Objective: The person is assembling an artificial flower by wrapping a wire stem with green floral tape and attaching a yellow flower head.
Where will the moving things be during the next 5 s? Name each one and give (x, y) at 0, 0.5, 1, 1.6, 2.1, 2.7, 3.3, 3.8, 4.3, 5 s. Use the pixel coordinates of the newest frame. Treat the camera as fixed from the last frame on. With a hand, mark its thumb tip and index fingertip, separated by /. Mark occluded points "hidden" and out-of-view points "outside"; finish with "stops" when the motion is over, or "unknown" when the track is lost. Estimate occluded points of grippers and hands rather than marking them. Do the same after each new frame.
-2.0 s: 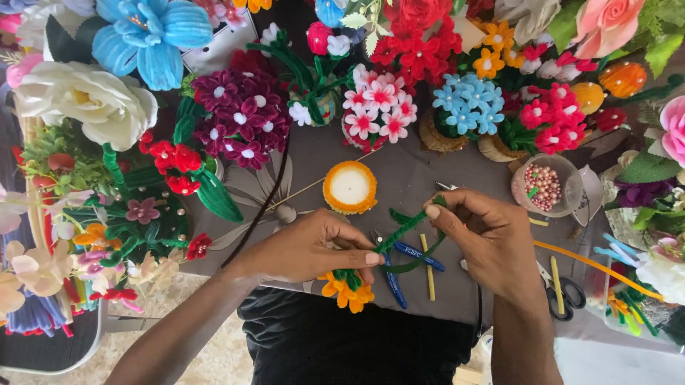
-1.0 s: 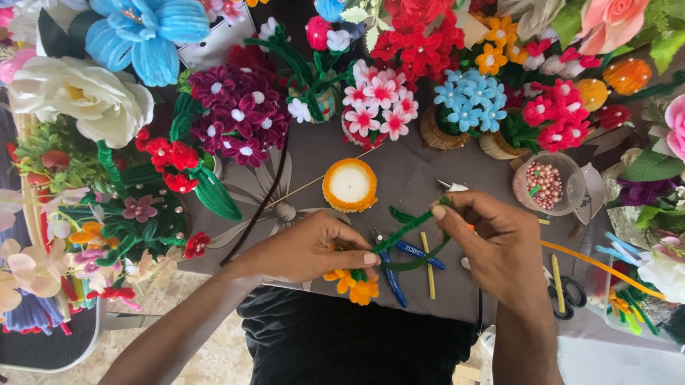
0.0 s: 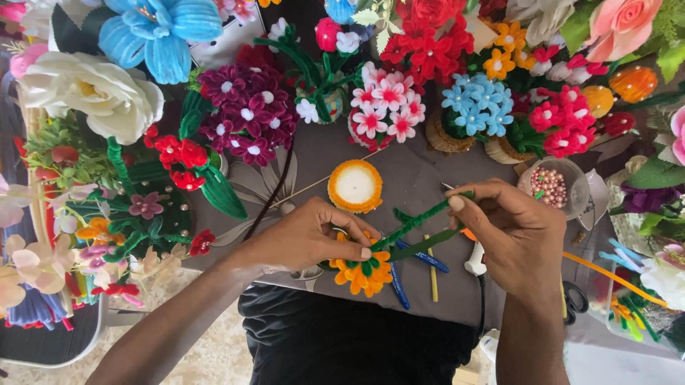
yellow-orange pipe-cleaner flower with green stem: (370, 262) (373, 251) (397, 225) (400, 229) (402, 234) (403, 243) (401, 247) (397, 248) (397, 267) (398, 271)
green floral tape strip: (426, 244) (432, 240) (414, 218) (414, 227) (414, 233) (413, 244) (409, 247) (407, 248) (412, 258) (412, 264)
left hand: (367, 254)/(371, 253) (368, 245)/(375, 239) (393, 219)/(399, 214) (398, 222)/(405, 217) (398, 227)/(405, 221) (403, 237)/(404, 230) (406, 245)/(405, 231) (396, 241)/(393, 234) (394, 259)/(399, 250) (393, 265)/(401, 231)
right hand: (455, 203)/(452, 194) (460, 200)/(473, 199) (428, 226)/(410, 217) (412, 229)/(408, 225) (411, 227)/(416, 233) (412, 240)/(404, 226) (411, 236)/(402, 227) (410, 240)/(403, 237) (408, 263)/(395, 253) (408, 267)/(396, 259)

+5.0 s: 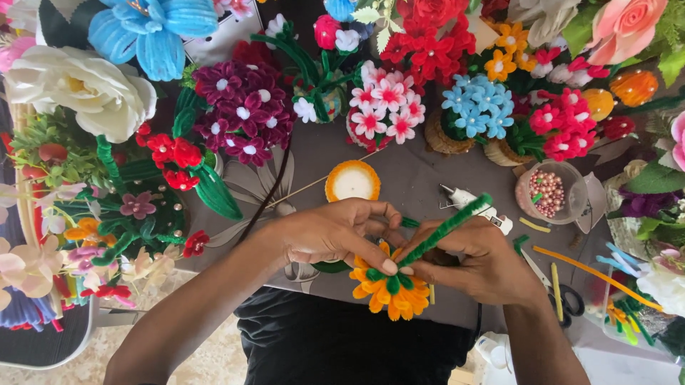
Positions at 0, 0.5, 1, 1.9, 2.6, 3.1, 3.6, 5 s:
yellow-orange pipe-cleaner flower with green stem: (395, 274) (397, 258) (386, 245) (382, 245) (375, 245) (375, 241) (381, 250) (393, 210)
green floral tape strip: (409, 267) (409, 256) (399, 248) (397, 251) (389, 240) (388, 232) (400, 243) (411, 218)
left hand: (389, 268)/(398, 233) (393, 251)/(399, 234) (389, 256)/(391, 239) (393, 242)/(375, 251) (386, 230)/(373, 238) (384, 226)/(383, 226) (392, 234)/(391, 234) (405, 253)/(406, 196)
right hand: (404, 270)/(393, 262) (404, 255)/(409, 266) (392, 251)/(404, 262) (391, 259)/(403, 269) (382, 248)/(392, 258) (386, 241)/(382, 241) (392, 249)/(393, 255) (402, 210)/(404, 219)

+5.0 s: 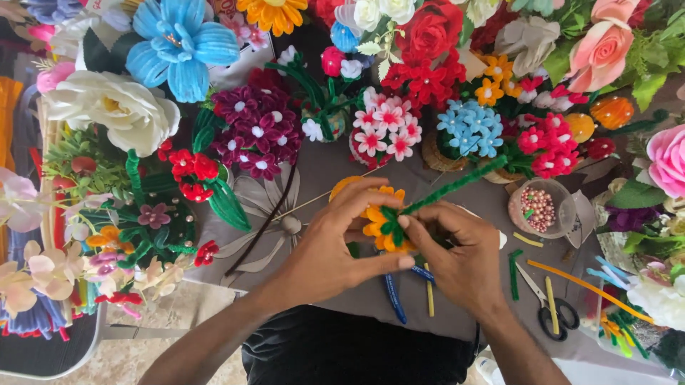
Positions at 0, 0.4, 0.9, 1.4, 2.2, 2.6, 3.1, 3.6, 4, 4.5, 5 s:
yellow-orange pipe-cleaner flower with green stem: (394, 219) (394, 223) (388, 230) (387, 239) (389, 252) (388, 233) (394, 227) (387, 230) (380, 240) (380, 229) (388, 227)
left hand: (406, 257)/(406, 206) (387, 226)/(393, 214) (388, 222)/(391, 221) (385, 230)/(387, 228) (384, 240)/(389, 235) (394, 249)/(398, 217) (394, 224)/(388, 228) (390, 223)/(381, 235) (391, 226)/(370, 236) (391, 214)/(396, 216) (402, 215)/(408, 215)
right hand: (402, 220)/(405, 229) (400, 223)/(401, 228) (394, 228)/(398, 231) (398, 237)/(399, 236) (396, 246)/(396, 242) (410, 237)/(408, 235) (392, 236)/(405, 244) (390, 239)/(399, 242) (389, 241)/(386, 230) (390, 228)/(388, 226) (393, 226)/(397, 227)

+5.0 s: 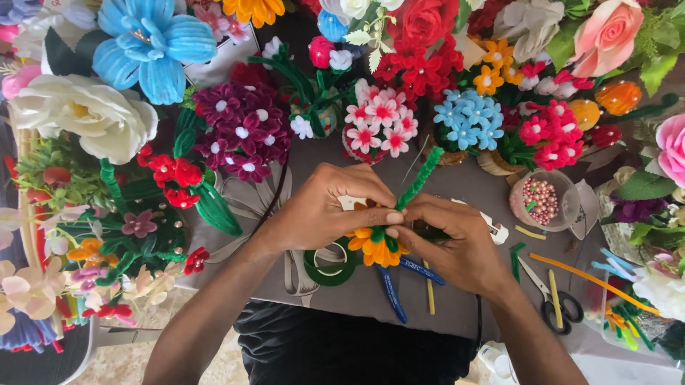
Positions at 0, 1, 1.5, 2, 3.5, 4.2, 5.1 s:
yellow-orange pipe-cleaner flower with green stem: (383, 232) (396, 218) (394, 212) (392, 219) (380, 216) (374, 223) (372, 222)
left hand: (398, 220)/(404, 220) (402, 203)/(410, 201) (407, 211)/(409, 198) (398, 204)/(406, 198) (386, 200)/(396, 201) (387, 204)/(398, 194) (379, 199)/(390, 194)
right hand: (389, 230)/(393, 231) (402, 213)/(397, 214) (404, 213)/(403, 210) (399, 215)/(400, 214) (391, 212)/(390, 207) (382, 218)/(381, 214) (381, 214)/(378, 214)

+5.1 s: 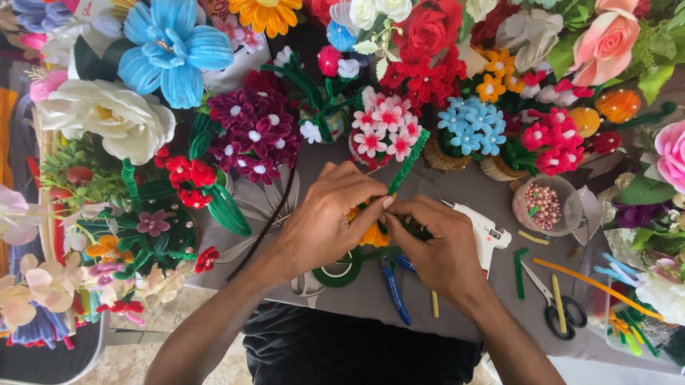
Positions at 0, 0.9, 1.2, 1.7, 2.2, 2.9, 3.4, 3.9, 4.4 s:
yellow-orange pipe-cleaner flower with green stem: (378, 222) (383, 217) (385, 214) (386, 216) (385, 218) (386, 221) (379, 224) (375, 233) (378, 247)
green floral tape strip: (410, 226) (414, 221) (413, 222) (415, 222) (414, 223) (412, 222) (402, 222) (404, 230) (401, 245)
left hand: (385, 200)/(395, 196) (392, 203)/(402, 197) (397, 206)/(393, 197) (382, 201)/(396, 196) (387, 203)/(397, 199) (390, 204)/(393, 196) (383, 203)/(387, 206) (393, 217)/(397, 204) (396, 238)/(391, 191)
right hand: (386, 215)/(383, 214) (387, 210)/(388, 211) (389, 211)/(389, 214) (388, 208)/(386, 208) (390, 214)/(390, 208) (393, 211)/(394, 208) (386, 215)/(386, 207) (387, 228)/(396, 213) (386, 242)/(392, 236)

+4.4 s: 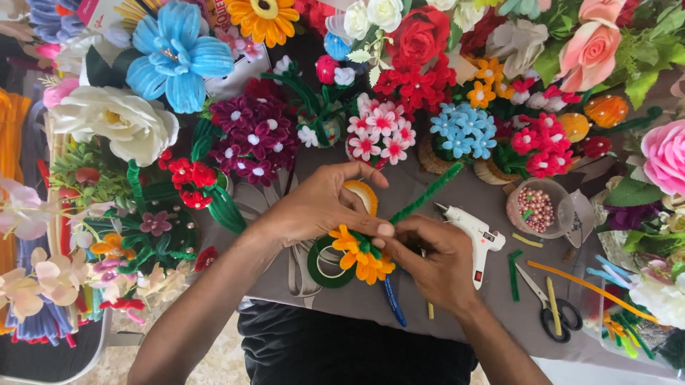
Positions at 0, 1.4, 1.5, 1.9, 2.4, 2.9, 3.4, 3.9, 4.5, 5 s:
yellow-orange pipe-cleaner flower with green stem: (371, 246) (373, 230) (373, 230) (368, 250) (364, 263) (361, 264) (362, 274) (362, 276) (354, 280) (395, 221)
green floral tape strip: (394, 244) (388, 242) (388, 245) (391, 244) (395, 254) (389, 254) (385, 255) (393, 246) (388, 260) (383, 269)
left hand: (387, 236)/(384, 192) (369, 245)/(370, 235) (368, 242)/(369, 235) (366, 248)/(362, 244) (366, 262)/(355, 260) (362, 264)/(356, 258) (363, 272)/(362, 264) (365, 274)/(360, 262) (365, 275)/(361, 272) (378, 245)/(373, 166)
right hand: (380, 241)/(385, 235) (378, 233)/(380, 237) (380, 233)/(381, 237) (379, 243)/(374, 236) (379, 253)/(374, 253) (377, 257)/(379, 243) (380, 269)/(366, 254) (386, 267)/(369, 254) (380, 277)/(363, 263) (422, 236)/(420, 221)

